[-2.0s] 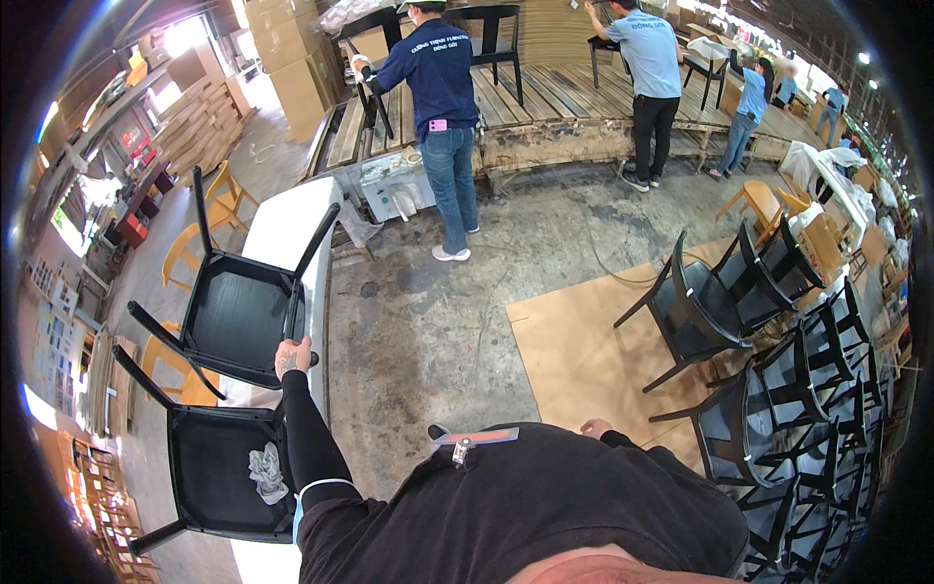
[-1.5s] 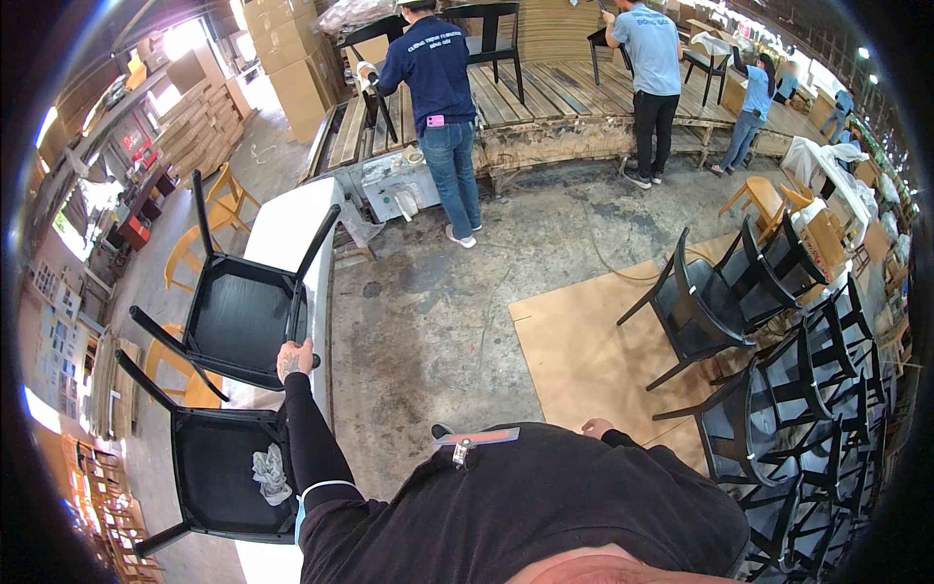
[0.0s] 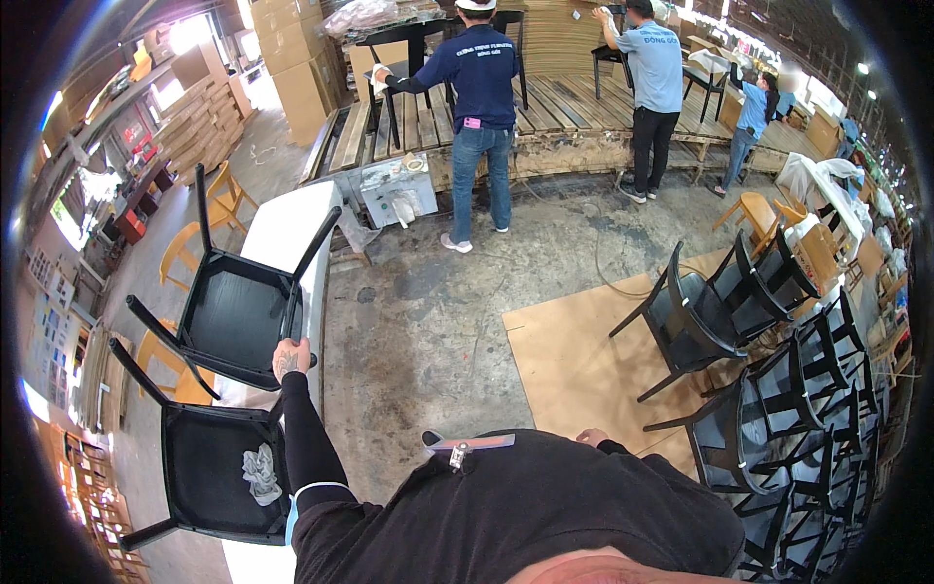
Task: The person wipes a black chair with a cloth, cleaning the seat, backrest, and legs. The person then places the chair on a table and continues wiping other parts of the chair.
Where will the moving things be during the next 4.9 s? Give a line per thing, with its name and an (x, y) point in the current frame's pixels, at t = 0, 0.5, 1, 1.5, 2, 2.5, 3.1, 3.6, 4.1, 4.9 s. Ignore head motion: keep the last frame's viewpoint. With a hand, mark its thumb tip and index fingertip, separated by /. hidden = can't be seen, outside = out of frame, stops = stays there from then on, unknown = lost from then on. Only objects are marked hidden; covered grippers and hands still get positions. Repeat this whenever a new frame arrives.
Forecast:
right hand: (577, 442)/(574, 439) (582, 439)/(583, 439) (581, 441)/(580, 439) (581, 442)/(579, 439) (581, 442)/(578, 439) (582, 443)/(579, 439) (581, 440)/(579, 438) (580, 440)/(577, 437) (575, 440)/(575, 438) (550, 431)/(552, 429)

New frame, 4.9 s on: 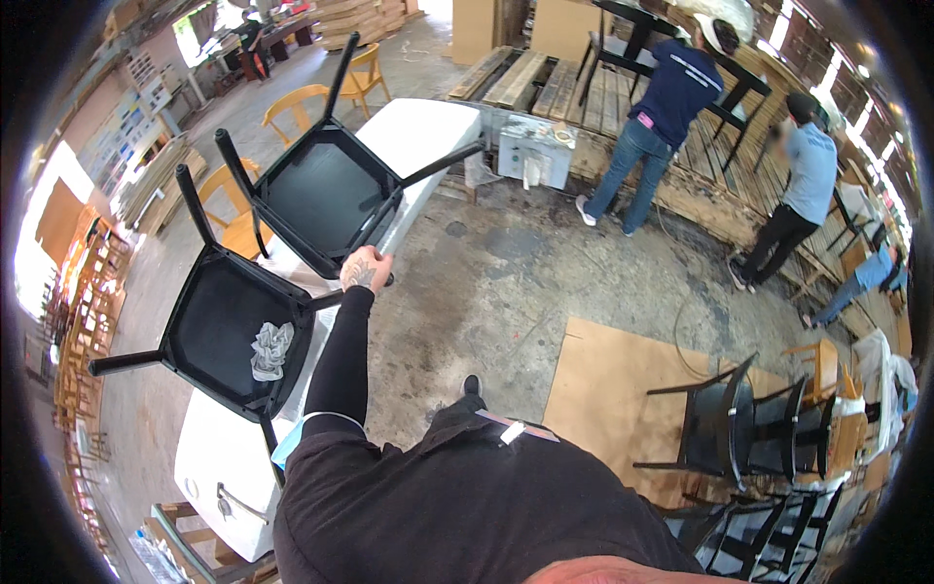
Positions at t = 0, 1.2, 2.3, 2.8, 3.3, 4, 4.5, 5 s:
black wooden chair: (324, 194) (332, 178) (325, 186) (349, 151) (406, 95) stops
left hand: (390, 256)/(378, 262) (260, 181)/(227, 201) (222, 189)/(221, 194) (236, 136)/(237, 139) (325, 65)/(323, 67) (346, 65)/(346, 66) stops
right hand: (555, 453)/(557, 452) (537, 208)/(536, 212) (413, 203)/(417, 203) (426, 174)/(429, 175) (467, 118)/(470, 119) stops

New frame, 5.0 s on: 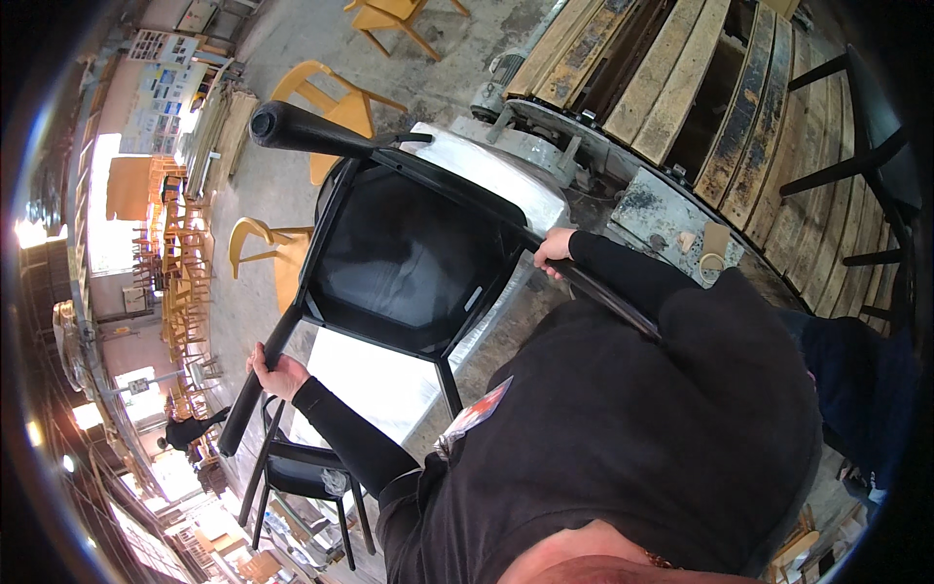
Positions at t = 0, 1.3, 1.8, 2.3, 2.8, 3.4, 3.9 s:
left hand: (250, 349)/(249, 355) (460, 461)/(456, 453) (611, 519)/(618, 520) (538, 538)/(550, 535) (524, 551)/(533, 550) (351, 561)/(352, 557) (268, 524)/(264, 524)
right hand: (533, 264)/(541, 266) (586, 240)/(588, 254) (556, 385)/(559, 383) (501, 463)/(503, 457) (364, 477)/(380, 461) (367, 482)/(371, 478) (372, 490)/(377, 486)

